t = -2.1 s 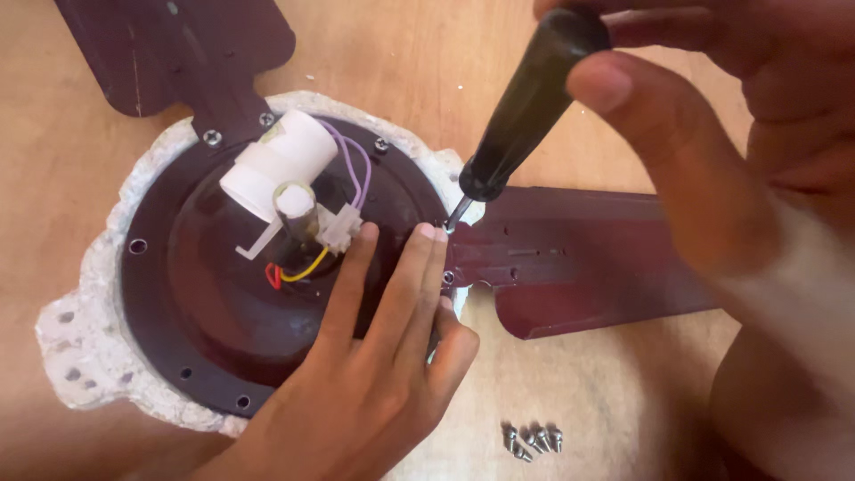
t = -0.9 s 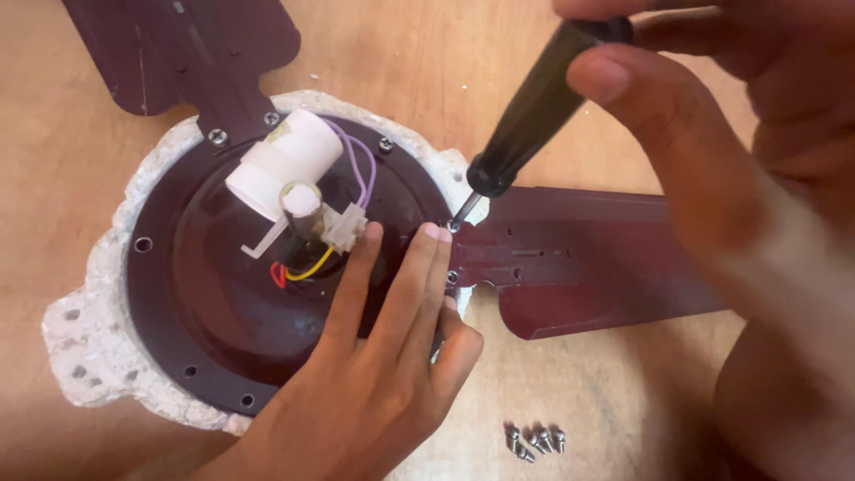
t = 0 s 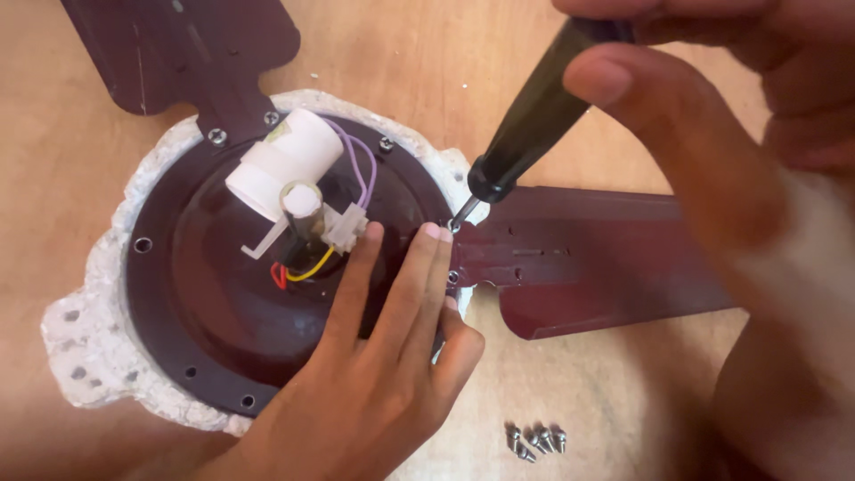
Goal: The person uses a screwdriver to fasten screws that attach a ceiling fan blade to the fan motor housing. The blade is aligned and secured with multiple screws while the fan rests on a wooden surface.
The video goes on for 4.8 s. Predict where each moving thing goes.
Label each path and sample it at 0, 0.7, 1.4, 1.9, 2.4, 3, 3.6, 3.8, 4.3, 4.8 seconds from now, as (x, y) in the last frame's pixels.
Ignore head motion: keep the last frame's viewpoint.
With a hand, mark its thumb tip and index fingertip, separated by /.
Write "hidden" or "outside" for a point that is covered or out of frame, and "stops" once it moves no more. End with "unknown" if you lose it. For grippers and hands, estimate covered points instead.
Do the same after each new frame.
right hand: (579, 60)/(597, 7) (579, 61)/(595, 2) (577, 78)/(585, 7) (593, 59)/outside (593, 66)/(582, 8) (570, 62)/(591, 6) (583, 87)/(602, 16) (597, 62)/(618, 0) (601, 67)/(599, 25) (589, 72)/(591, 3)

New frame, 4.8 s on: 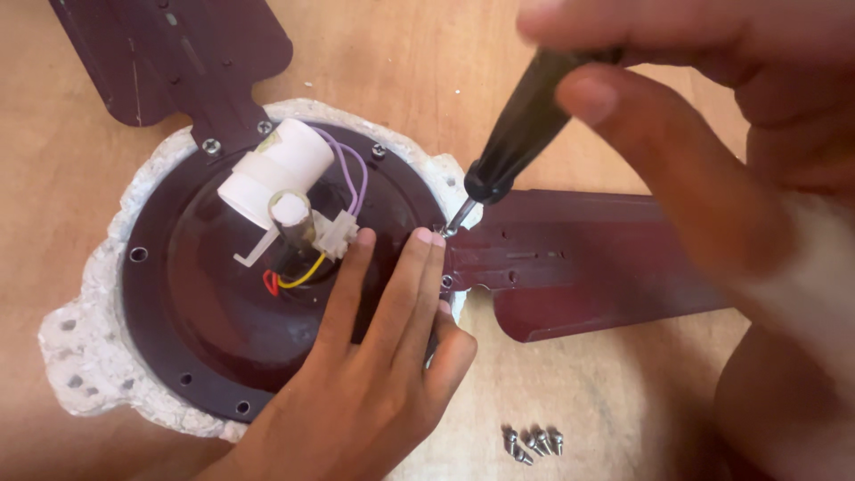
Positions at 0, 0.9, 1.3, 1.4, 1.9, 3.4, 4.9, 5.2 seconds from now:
black-handled screwdriver: (524, 131) (535, 122) (540, 123) (538, 113) (535, 120) (545, 130) (534, 125) (557, 112)
right hand: (571, 79)/(572, 12) (575, 112)/(597, 35) (581, 82)/(608, 15) (581, 62)/outside (574, 78)/(566, 8) (579, 103)/(575, 24) (568, 106)/(543, 36) (589, 97)/(577, 5)

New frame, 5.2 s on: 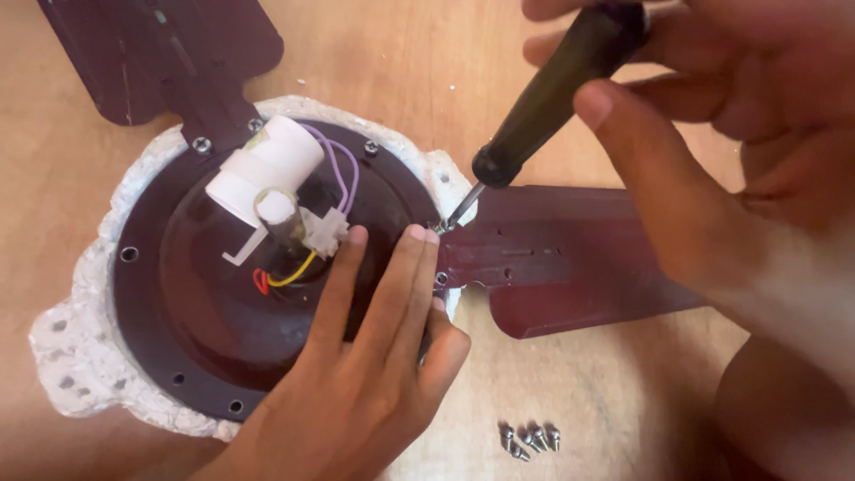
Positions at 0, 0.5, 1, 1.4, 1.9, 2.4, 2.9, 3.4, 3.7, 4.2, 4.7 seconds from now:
black-handled screwdriver: (542, 110) (543, 116) (543, 121) (532, 140) (527, 138) (517, 141) (498, 151) (569, 171) (504, 220) (616, 387) hidden
small silver screw: (445, 226) (444, 231) (444, 229) (442, 227) (442, 229) (442, 231) (439, 233) (439, 233) (427, 232) (544, 389) (506, 452)
left hand: (422, 342)/(400, 327) (427, 342)/(405, 327) (423, 344)/(404, 327) (422, 343)/(405, 325) (424, 342)/(405, 328) (426, 340)/(405, 320) (424, 344)/(402, 321) (427, 349)/(407, 323) (436, 384)/(421, 336) (426, 402)/(426, 339) (424, 393)/(416, 340)
right hand: (573, 95)/(559, 2) (571, 99)/(541, 22) (564, 109)/outside (531, 138)/(508, 80) (560, 133)/(540, 37) (564, 118)/(544, 28) (536, 140)/(505, 59) (478, 189)/(476, 172) (453, 244)/(440, 216) (559, 407)/(540, 385) (529, 479)/(516, 463)

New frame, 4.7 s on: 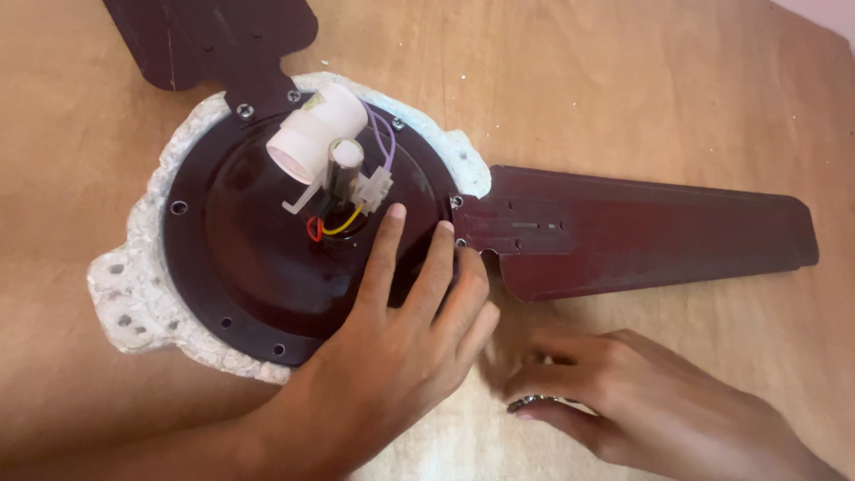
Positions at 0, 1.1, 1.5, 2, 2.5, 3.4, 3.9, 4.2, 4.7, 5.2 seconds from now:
black-handled screwdriver: hidden hidden hidden hidden (516, 39) (576, 100) (630, 155) (565, 166) (577, 182) (586, 187)
round maroon fan motor housing: (310, 230) (307, 226) (333, 237) (296, 235) (235, 292) (310, 238) (311, 219) (303, 220) (310, 212) (304, 210)
white foam packing base: (136, 291) (169, 326) (169, 293) (90, 269) outside (210, 102) (200, 84) (171, 82) (191, 83) (196, 84)
maroon fan blade: (639, 234) (651, 227) (634, 235) (661, 223) stops
maroon fan blade: (214, 36) (214, 36) (214, 36) (214, 36) (290, 28) (513, 88) (515, 69) stops
left hand: (451, 340)/(444, 293) (455, 287)/(461, 247) (475, 315)/(478, 247) (389, 372)/(442, 275) (327, 457)/(359, 385) (345, 405)/(380, 303) (459, 401)/(435, 251) (452, 405)/(428, 230) (454, 370)/(411, 219) (448, 360)/(410, 227)
right hand: (538, 427)/(524, 415) (651, 305)/(608, 178) (629, 307)/(583, 170) (385, 17)/outside (369, 38)/outside (559, 120)/(537, 63) (650, 133)/(646, 13) (574, 126)/outside (566, 168)/(581, 76) (568, 206)/(629, 141)

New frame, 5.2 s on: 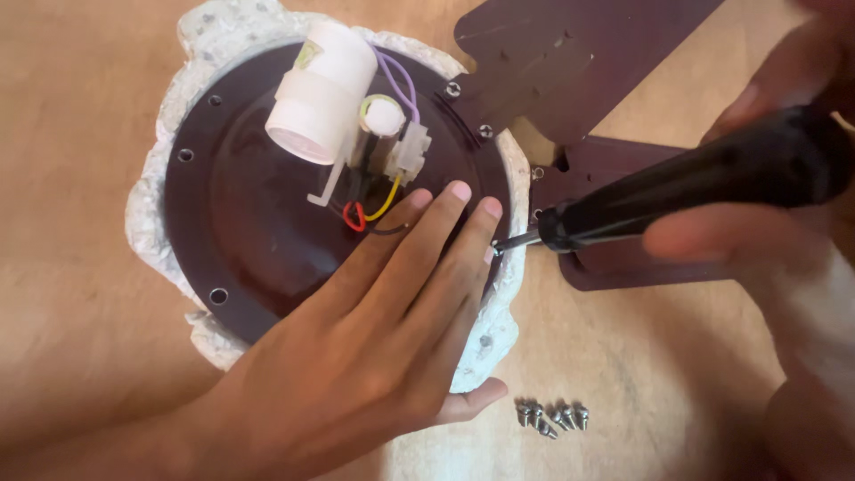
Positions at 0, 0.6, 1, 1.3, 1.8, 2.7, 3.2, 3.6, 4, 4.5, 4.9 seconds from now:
black-handled screwdriver: (675, 190) (647, 162) (631, 156) (637, 150) (645, 185) (644, 173) (651, 196) (661, 185) (667, 187) (663, 181) (663, 182)
white foam packing base: (220, 40) (237, 31) stops
left hand: (495, 380)/(461, 228) (493, 387)/(463, 234) (492, 395)/(464, 240) (493, 395)/(463, 239) (495, 396)/(468, 239) (499, 397)/(472, 246) stops
right hand: (645, 211)/(732, 137) (662, 184)/(746, 82) (670, 157)/(723, 35) (649, 144)/(721, 28) (706, 193)/(771, 50) (776, 145)/(803, 44) (801, 154)/(793, 88) (799, 159)/(772, 116) (817, 153)/(788, 105) (791, 141)/(789, 87) (766, 145)/(792, 81)

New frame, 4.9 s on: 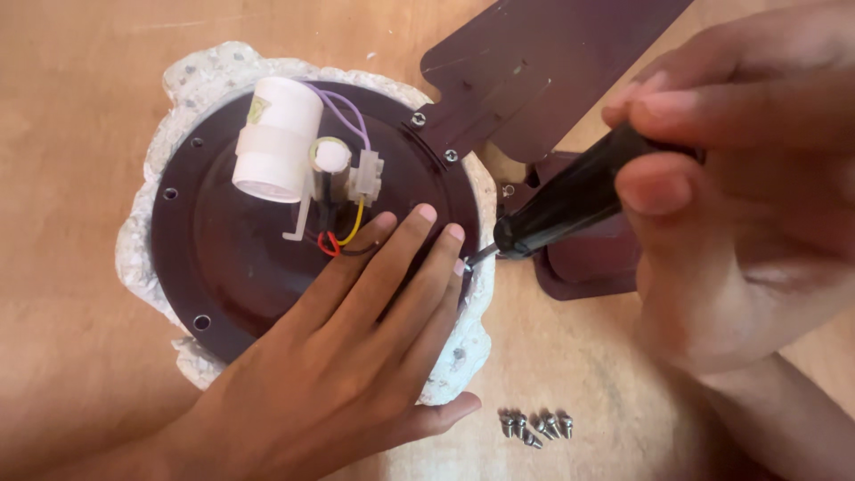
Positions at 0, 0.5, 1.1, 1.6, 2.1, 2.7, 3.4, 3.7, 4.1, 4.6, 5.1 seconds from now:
black-handled screwdriver: (574, 195) (572, 189) (562, 162) (564, 175) (571, 188) (570, 196) (568, 185) (563, 173) (578, 184) (559, 167) (570, 157)
right hand: (645, 161)/(669, 105) (639, 163)/(679, 98) (623, 158)/(678, 80) (603, 160)/(673, 77) (608, 176)/(677, 93) (603, 160)/(677, 89) (623, 165)/(688, 99) (626, 157)/(694, 97) (627, 163)/(689, 94) (610, 146)/(691, 65) (626, 133)/(673, 48)

